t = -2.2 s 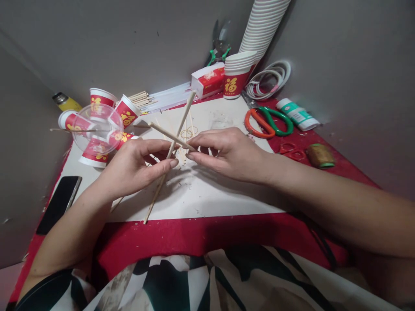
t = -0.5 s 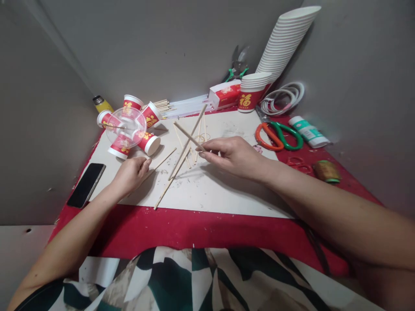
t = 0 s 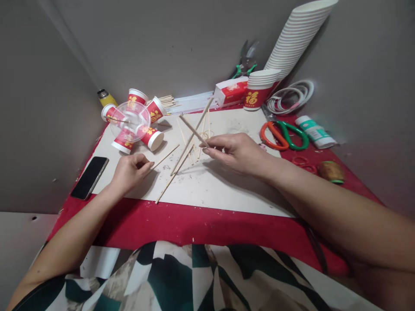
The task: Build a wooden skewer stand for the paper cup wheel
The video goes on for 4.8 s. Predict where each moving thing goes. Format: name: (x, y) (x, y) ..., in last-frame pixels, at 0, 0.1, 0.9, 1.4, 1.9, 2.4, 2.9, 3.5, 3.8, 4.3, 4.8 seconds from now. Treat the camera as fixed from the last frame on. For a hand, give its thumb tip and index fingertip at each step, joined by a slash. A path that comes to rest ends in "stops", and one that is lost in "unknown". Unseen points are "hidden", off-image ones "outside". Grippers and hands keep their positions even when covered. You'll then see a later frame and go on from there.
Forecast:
crossed pair of wooden sticks: (195, 133) (194, 134) (185, 132) (182, 142) (182, 133) (182, 135) (183, 138) (181, 139) (180, 140) (181, 138) (182, 135)
left hand: (153, 165)/(147, 170) (152, 167)/(143, 175) (197, 130)/(191, 135) (191, 136)/(186, 141) (188, 128)/(186, 132) (188, 129)/(187, 133) (184, 130)/(189, 136) (179, 130)/(186, 137) (180, 132)/(184, 136) (178, 139)/(176, 140) (184, 144)/(179, 139)
right hand: (206, 151)/(201, 152) (206, 152)/(200, 152) (203, 152)/(200, 157) (202, 159)/(208, 170) (211, 131)/(208, 148) (205, 152)/(206, 162) (204, 152)/(217, 164) (203, 154)/(209, 166) (202, 155)/(200, 163) (202, 153)/(199, 160) (203, 151)/(210, 166)

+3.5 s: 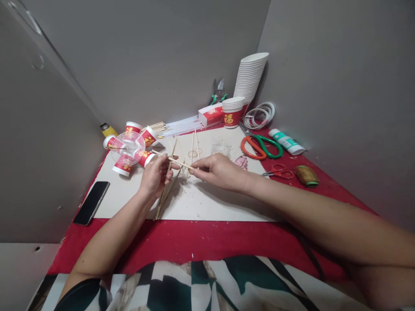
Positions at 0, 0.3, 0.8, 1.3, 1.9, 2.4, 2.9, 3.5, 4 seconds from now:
left hand: (169, 153)/(176, 158) (170, 155)/(174, 157) (169, 161)/(167, 161) (174, 164)/(170, 160) (173, 163)/(168, 161) (170, 164)/(167, 161) (168, 157)/(168, 163) (174, 164)/(172, 163) (176, 160)/(171, 166)
right hand: (192, 171)/(199, 181) (191, 172)/(191, 179) (190, 170)/(189, 176) (191, 169)/(198, 181) (195, 169)/(185, 169) (193, 171)/(184, 169) (192, 176)/(186, 170) (192, 180)/(193, 186) (195, 168)/(191, 166)

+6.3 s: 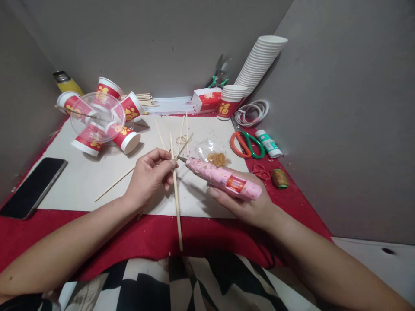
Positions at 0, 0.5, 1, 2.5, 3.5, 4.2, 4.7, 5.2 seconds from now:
crossed pair of wooden sticks: (174, 161) (174, 163) (174, 164) (163, 157) (172, 154) (169, 155) stops
pink hot glue gun: (224, 175) (219, 179) (219, 181) hidden (207, 199) stops
left hand: (178, 162)/(173, 162) (178, 163)/(170, 160) (180, 166)/(174, 164) (168, 154)/(159, 158) (173, 163)/(169, 158) (172, 152)/(166, 157) (173, 151)/(168, 163) (172, 151)/(167, 159)

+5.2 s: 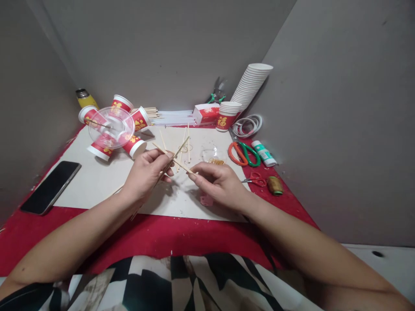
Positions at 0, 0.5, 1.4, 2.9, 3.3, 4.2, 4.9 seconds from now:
crossed pair of wooden sticks: (173, 159) (177, 165) (177, 163) (168, 158) (173, 163) (159, 155) (165, 151)
left hand: (177, 155)/(173, 162) (182, 161)/(178, 169) (182, 159)/(180, 161) (169, 154)/(170, 160) (173, 158)/(174, 166) (159, 150)/(158, 156) (167, 148)/(165, 153)
right hand: (190, 177)/(190, 181) (189, 173)/(189, 179) (192, 177)/(190, 182) (198, 160)/(200, 168) (190, 177)/(191, 185) (196, 165)/(199, 174) (227, 148)/(223, 155)

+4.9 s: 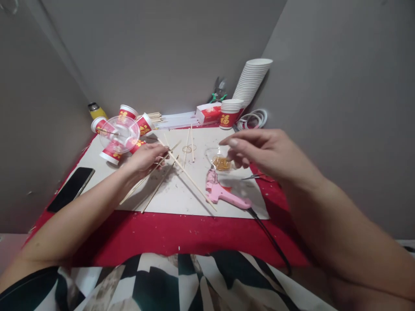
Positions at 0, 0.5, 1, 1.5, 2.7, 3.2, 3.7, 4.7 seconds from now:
crossed pair of wooden sticks: (169, 152) (200, 125) (203, 128) (206, 130) (203, 129) (202, 129) (203, 129) (207, 130)
left hand: (170, 149)/(168, 153) (202, 116)/(201, 121) unknown
right hand: (224, 144)/(222, 151) (253, 139)/(249, 150) (261, 138)/(255, 150) (251, 145)/(246, 153) (247, 150)/(241, 156) (245, 153)/(239, 158) (243, 154)/(237, 159) (241, 156)/(235, 162)

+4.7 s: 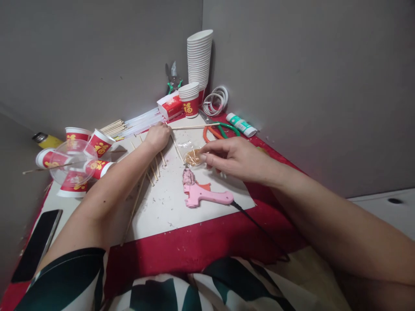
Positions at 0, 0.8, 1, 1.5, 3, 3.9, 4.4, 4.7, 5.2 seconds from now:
crossed pair of wooden sticks: (172, 130) (170, 129) (170, 128) (169, 130) (169, 130) (170, 133) (159, 139) stops
clear bag of rubber bands: (193, 156) (190, 153) (194, 153) (198, 154) (215, 157) stops
left hand: (166, 134)/(168, 135) (164, 135)/(167, 133) (164, 135)/(168, 132) (164, 135)/(168, 133) (163, 133)/(165, 116) (138, 173)/(143, 167) (123, 169)/(146, 168) (117, 173)/(149, 176) (119, 183)/(159, 189)
right hand: (201, 157)/(200, 164) (193, 160)/(191, 160) (202, 160)/(197, 157) (206, 156)/(198, 156) (174, 133)/(172, 132) (170, 131)/(170, 131) (158, 128)/(160, 130) (148, 184)/(147, 180) (156, 195)/(153, 198)

